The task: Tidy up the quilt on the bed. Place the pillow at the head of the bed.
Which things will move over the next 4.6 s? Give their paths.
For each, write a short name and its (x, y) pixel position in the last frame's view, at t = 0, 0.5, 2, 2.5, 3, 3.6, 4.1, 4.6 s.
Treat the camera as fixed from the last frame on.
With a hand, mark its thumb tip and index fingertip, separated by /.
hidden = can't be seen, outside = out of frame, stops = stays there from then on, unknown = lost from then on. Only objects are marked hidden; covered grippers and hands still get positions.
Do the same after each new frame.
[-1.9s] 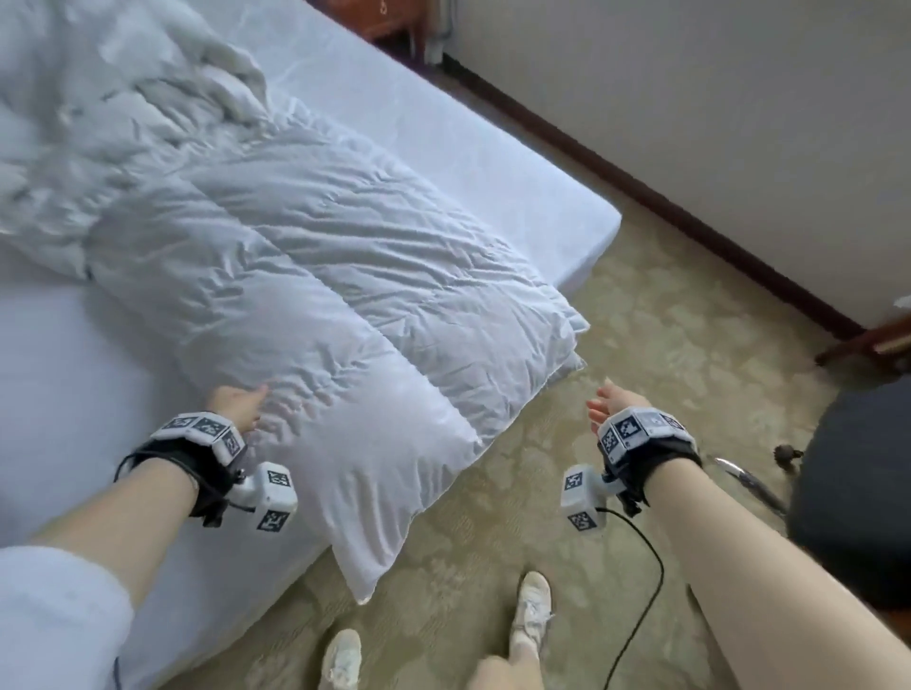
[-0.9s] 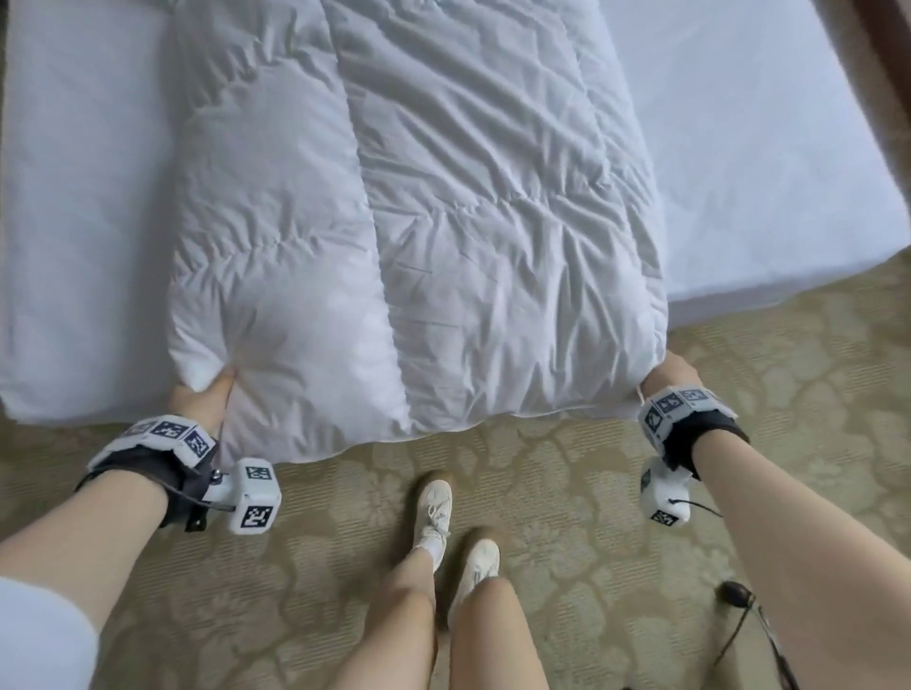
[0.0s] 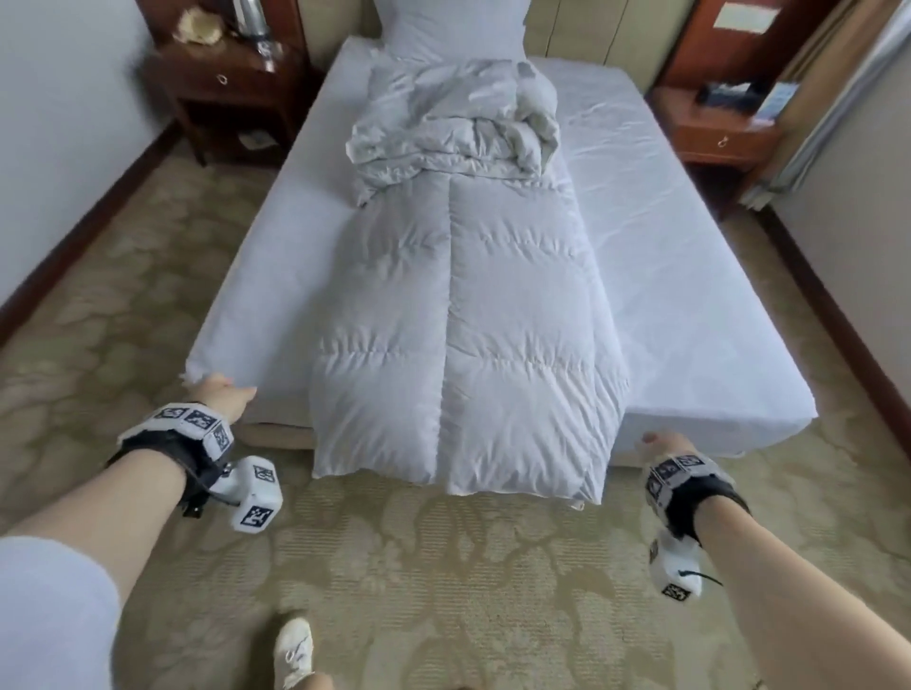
white quilt: (458, 270) (458, 270) (458, 270) (458, 270) (483, 232) (494, 235) (486, 217) (496, 229)
left hand: (257, 391)/(248, 398) outside (247, 21)/(241, 20) (388, 57)/(392, 60) (438, 78)/(446, 71) (445, 81)/(455, 82) (429, 75)/(439, 77) (418, 87)/(430, 85)
right hand: (639, 449)/(640, 451) (233, 228)/(240, 236) (328, 78)/(339, 113) (421, 102)/(437, 141) (445, 130)/(448, 145) (463, 128)/(460, 134) (425, 113)/(427, 137) (382, 151)/(383, 171)

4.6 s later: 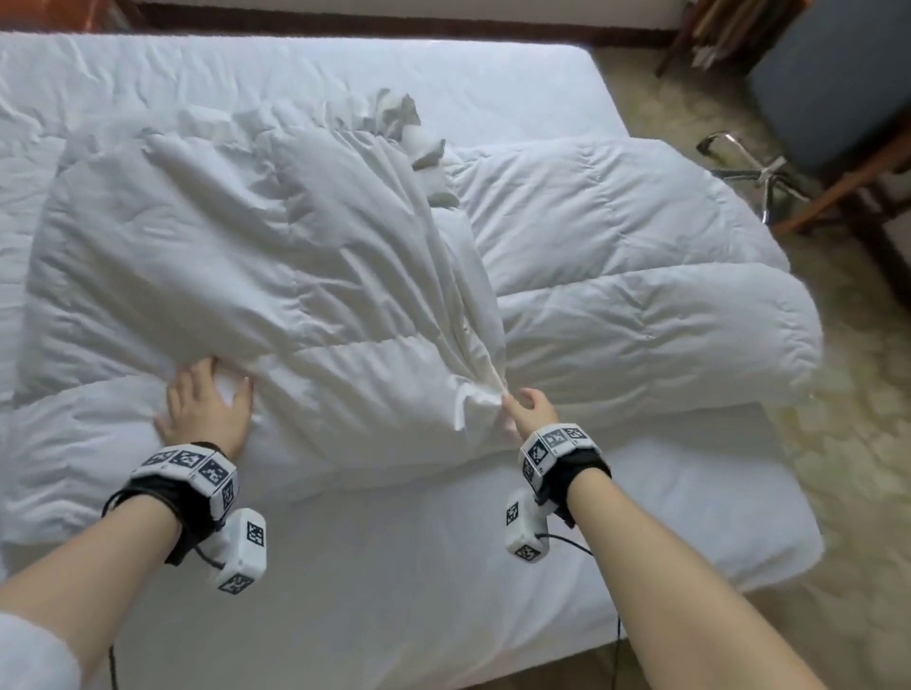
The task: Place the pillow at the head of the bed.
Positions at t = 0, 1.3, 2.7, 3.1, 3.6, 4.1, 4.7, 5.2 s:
white quilt: (384, 292) (575, 300) (278, 249) (301, 284) (292, 274) (196, 304) (239, 309) (277, 311)
left hand: (248, 379)/(212, 360) (580, 368)/(559, 331) outside (25, 415)/(43, 406) (66, 406)/(44, 421) outside outside (62, 250)/(62, 233)
right hand: (506, 397)/(519, 397) (802, 341)/(756, 366) (97, 439)/(98, 422) (202, 266)/(216, 253) (225, 272)/(231, 242) (82, 322)/(146, 246) (151, 306)/(207, 257) (276, 241)/(329, 192)

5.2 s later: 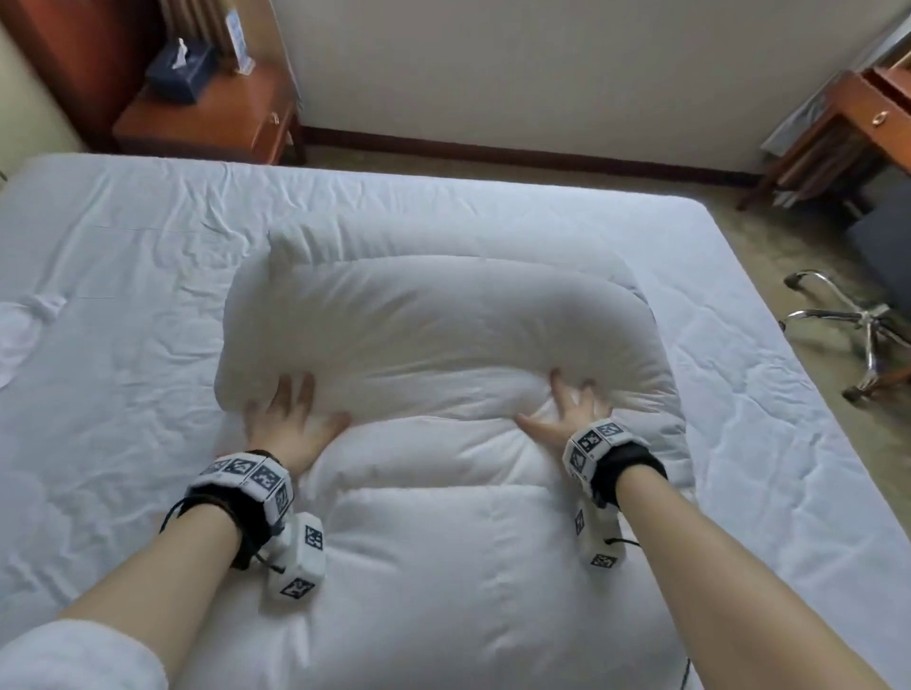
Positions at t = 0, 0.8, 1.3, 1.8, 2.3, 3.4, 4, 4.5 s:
white quilt: (448, 448) (450, 467) (457, 458) (446, 452) (483, 468) (443, 431) (455, 452) (436, 449)
left hand: (344, 415)/(313, 379) (326, 514)/(278, 453) (332, 622)/(270, 518) (345, 611)/(291, 523) (303, 550)/(239, 505) (373, 343)/(331, 329) (372, 379)/(330, 351) (375, 430)/(335, 401)
right hand: (516, 417)/(556, 369) (533, 514)/(569, 474) (544, 577)/(586, 531) (522, 567)/(553, 522) (583, 461)/(594, 459) (491, 328)/(517, 312) (512, 364)/(539, 349) (495, 422)/(523, 391)

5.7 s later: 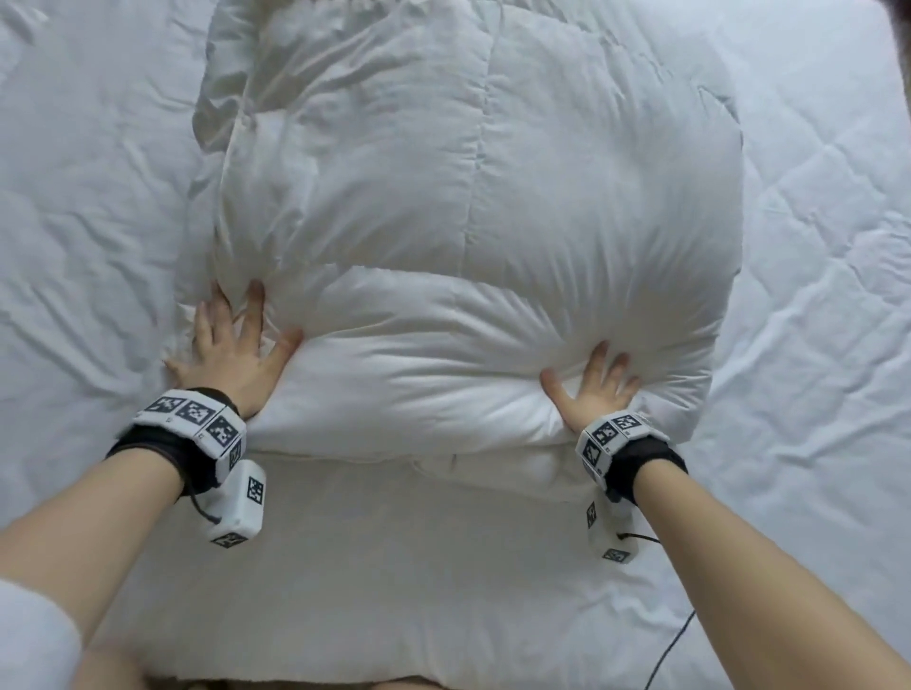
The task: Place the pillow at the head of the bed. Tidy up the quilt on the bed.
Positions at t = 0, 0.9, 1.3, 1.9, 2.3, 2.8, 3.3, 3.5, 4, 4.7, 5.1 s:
white quilt: (463, 235) (467, 243) (473, 242) (447, 248) (168, 252) (215, 277) (162, 248) (177, 242) (164, 222) (61, 222) outside
left hand: (297, 331)/(257, 286) (262, 269)/(218, 255) (241, 269)/(223, 278) (79, 232)/(94, 239) outside outside outside outside outside outside outside
right hand: (538, 373)/(601, 344) (455, 326)/(529, 314) (461, 341)/(526, 325) (364, 342)/(463, 301) outside/(3, 260) outside outside outside outside outside outside

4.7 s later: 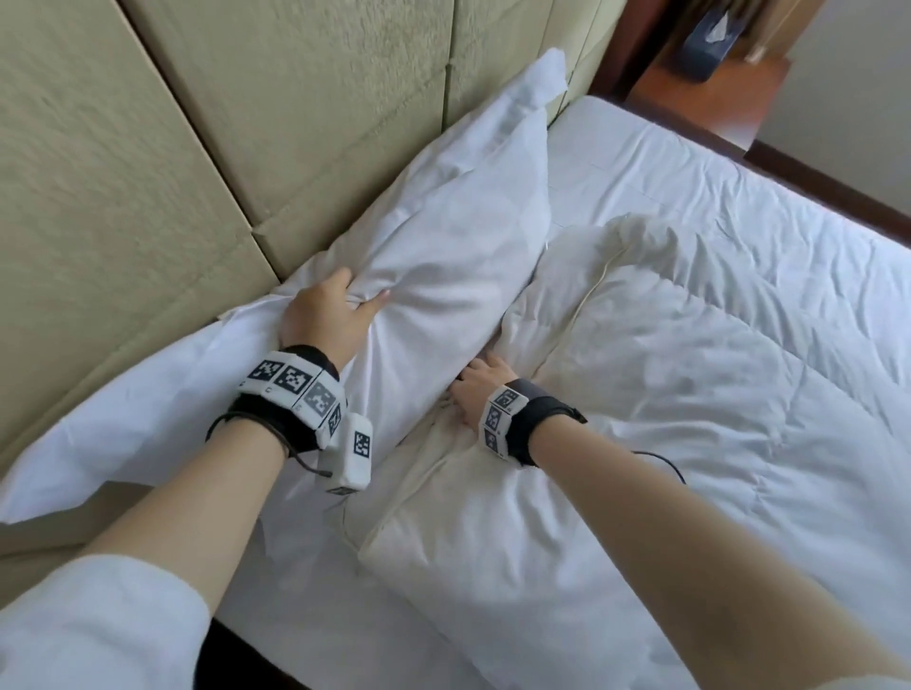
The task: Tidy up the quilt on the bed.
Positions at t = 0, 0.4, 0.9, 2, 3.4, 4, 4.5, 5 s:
white quilt: (655, 462) (665, 486) (665, 486) (640, 460) (591, 344) (532, 295) (511, 311) (432, 245)
white pillow: (391, 306) (376, 312) (372, 400) (393, 298) outside (627, 506) (607, 473) (518, 428)
left hand: (388, 287)/(346, 307) (413, 333)/(391, 303) (407, 407)/(385, 370) (401, 244)/(382, 252) outside (495, 325)/(441, 303) (483, 358)/(461, 361) (410, 278)/(389, 283)
right hand: (455, 407)/(445, 380) (518, 466)/(516, 426) (537, 532)/(533, 476) (468, 395)/(471, 381) outside (706, 452)/(754, 412) (666, 431)/(700, 400) (603, 364)/(636, 334)

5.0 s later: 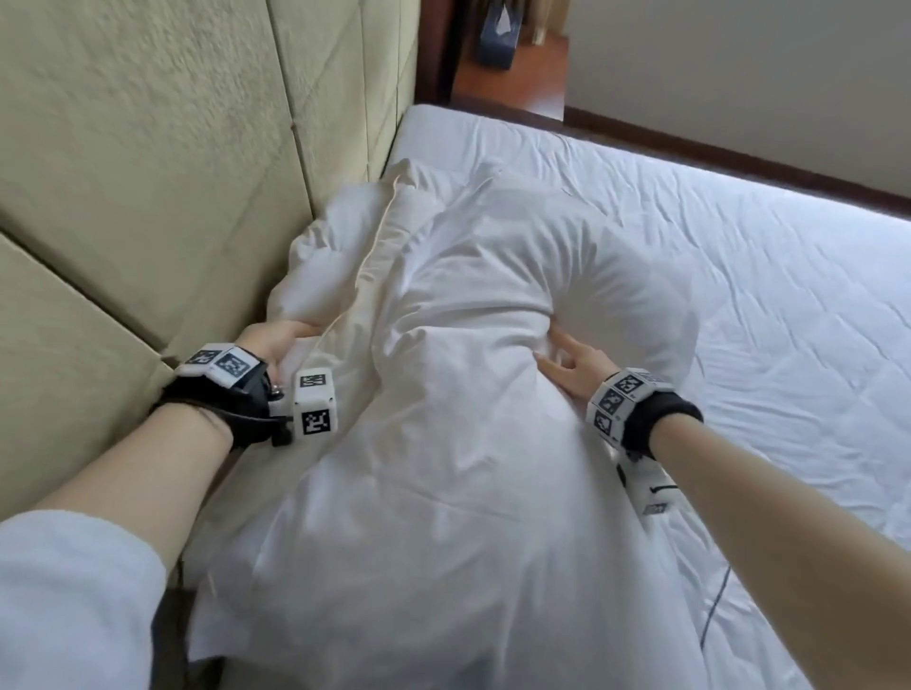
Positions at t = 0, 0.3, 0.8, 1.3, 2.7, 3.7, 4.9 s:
white quilt: (342, 299) (318, 318) (346, 278) stops
white pillow: (484, 434) (461, 435) (496, 440) (501, 385) (472, 380) (515, 428) (501, 373)
left hand: (333, 338)/(310, 347) (312, 327)/(276, 338) (441, 312)/(383, 314) (365, 241)/(362, 263) (424, 306)/(391, 292) (480, 362)/(422, 318) (488, 278)/(448, 253)
right hand: (532, 352)/(547, 316) (498, 367)/(517, 327) (613, 386)/(654, 403) (664, 280)/(668, 272) (560, 320)/(567, 321) (636, 455)/(671, 442) (543, 301)/(575, 275)

